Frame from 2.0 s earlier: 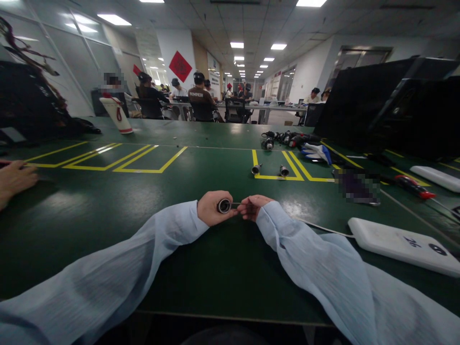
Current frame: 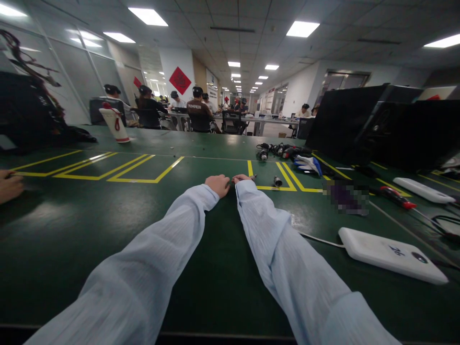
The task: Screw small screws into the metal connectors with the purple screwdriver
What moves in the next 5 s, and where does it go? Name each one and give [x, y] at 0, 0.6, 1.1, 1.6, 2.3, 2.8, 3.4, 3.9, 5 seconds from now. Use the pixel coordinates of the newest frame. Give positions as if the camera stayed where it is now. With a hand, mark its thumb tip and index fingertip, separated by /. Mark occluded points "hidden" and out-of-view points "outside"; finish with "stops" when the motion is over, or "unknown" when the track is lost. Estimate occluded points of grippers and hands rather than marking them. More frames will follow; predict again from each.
metal connector: hidden hidden hidden [214, 215] [208, 212] [209, 213] [208, 215] [207, 208] [202, 206]
purple screwdriver: hidden hidden hidden hidden [234, 213] [232, 211] [247, 213] [248, 214] [241, 213]
left hand: [230, 186]/[227, 184] [228, 195]/[226, 196] [227, 219]/[221, 219] [227, 227]/[217, 214] [218, 221]/[215, 213] [217, 222]/[216, 214] [217, 224]/[217, 216] [218, 216]/[214, 203] [213, 211]/[213, 199]
right hand: [233, 180]/[231, 179] [230, 183]/[227, 186] [222, 193]/[219, 194] [223, 196]/[220, 197] [227, 222]/[224, 217] [231, 204]/[227, 213] [243, 199]/[244, 216] [243, 199]/[244, 216] [238, 200]/[238, 216]

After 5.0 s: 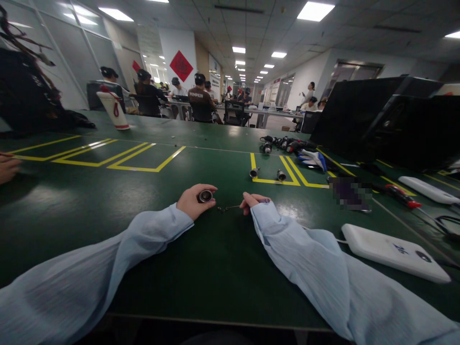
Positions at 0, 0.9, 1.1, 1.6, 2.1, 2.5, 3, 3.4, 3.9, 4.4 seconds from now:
metal connector: [205, 196] [205, 192] [207, 189] [214, 193] [214, 194] stops
purple screwdriver: [245, 205] [249, 201] [247, 200] [237, 206] [234, 213] [233, 214] [232, 214] [231, 215] [238, 219] [252, 204]
right hand: [242, 192]/[241, 208] [244, 188]/[244, 202] [245, 191]/[241, 202] [234, 206]/[227, 208] [229, 211]/[222, 213] [228, 214]/[221, 215] [226, 215]/[220, 215] [225, 216]/[218, 216] [228, 216]/[232, 225] [245, 189]/[250, 207]

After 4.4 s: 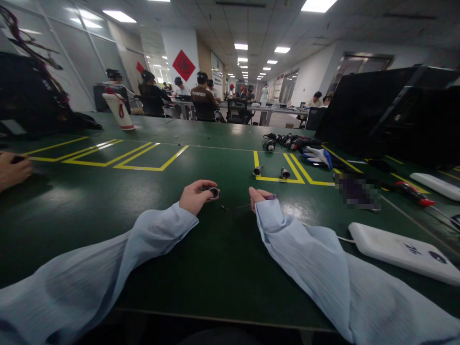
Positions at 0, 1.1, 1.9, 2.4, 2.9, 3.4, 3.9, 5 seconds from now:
metal connector: [213, 193] [215, 193] [216, 195] [216, 197] [215, 197] [215, 197] [217, 197] [220, 212]
purple screwdriver: [255, 202] [248, 194] [238, 203] [237, 206] [244, 202] [245, 205] [251, 203] [247, 222]
left hand: [217, 192]/[216, 186] [218, 195]/[217, 186] [221, 197]/[221, 188] [219, 196]/[221, 190] [220, 196]/[220, 191] [220, 197]/[220, 191] [220, 203]/[222, 190] [223, 212]/[225, 204]
right hand: [248, 187]/[253, 205] [234, 188]/[239, 204] [227, 200]/[229, 207] [225, 203]/[228, 210] [234, 191]/[237, 207] [234, 194]/[238, 210] [238, 195]/[244, 208] [232, 214]/[238, 227]

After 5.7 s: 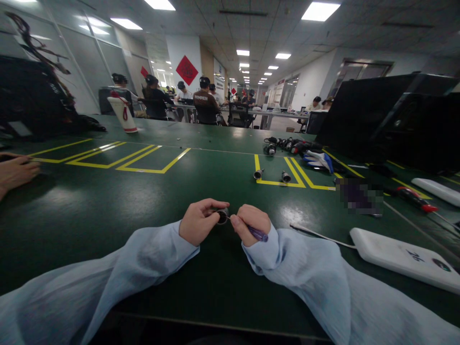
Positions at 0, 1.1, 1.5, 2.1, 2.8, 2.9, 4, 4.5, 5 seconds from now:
metal connector: [221, 216] [221, 214] [221, 214] [221, 213] [222, 213] [221, 213] [211, 185] [209, 171] [211, 169]
purple screwdriver: [247, 227] [245, 225] [246, 227] [246, 227] [246, 225] [245, 225] [246, 187] [239, 172] [232, 167]
left hand: [224, 215]/[229, 207] [224, 214]/[227, 205] [223, 215]/[228, 206] [225, 215]/[226, 206] [224, 216]/[227, 205] [224, 215]/[227, 204] [217, 191]/[214, 178] [217, 176]/[213, 168] [220, 173]/[215, 173]
right hand: [232, 219]/[241, 233] [230, 218]/[236, 232] [232, 219]/[237, 234] [231, 219]/[236, 233] [231, 217]/[235, 230] [231, 218]/[235, 230] [237, 179]/[239, 185] [232, 164]/[228, 170] [222, 160]/[221, 167]

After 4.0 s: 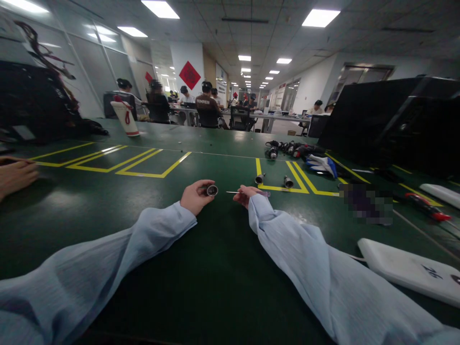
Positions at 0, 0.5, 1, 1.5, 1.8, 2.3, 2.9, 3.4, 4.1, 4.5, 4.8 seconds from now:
metal connector: [211, 191] [209, 176] stops
purple screwdriver: [247, 194] [241, 178] [233, 172] stops
left hand: [217, 198]/[215, 183] [218, 181]/[213, 173] [221, 178]/[216, 178] stops
right hand: [239, 185]/[240, 191] [233, 169]/[229, 175] [223, 165]/[222, 172] [219, 170]/[220, 174] stops

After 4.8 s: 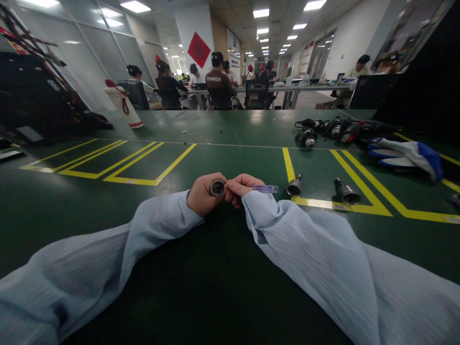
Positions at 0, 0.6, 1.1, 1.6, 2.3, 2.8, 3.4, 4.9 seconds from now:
left hand: [230, 191]/[226, 193] [230, 195]/[227, 194] [229, 193]/[226, 194] [230, 193]/[226, 194] [230, 196]/[227, 196] [234, 196]/[226, 198] [233, 197]/[227, 198] [234, 200]/[228, 204]

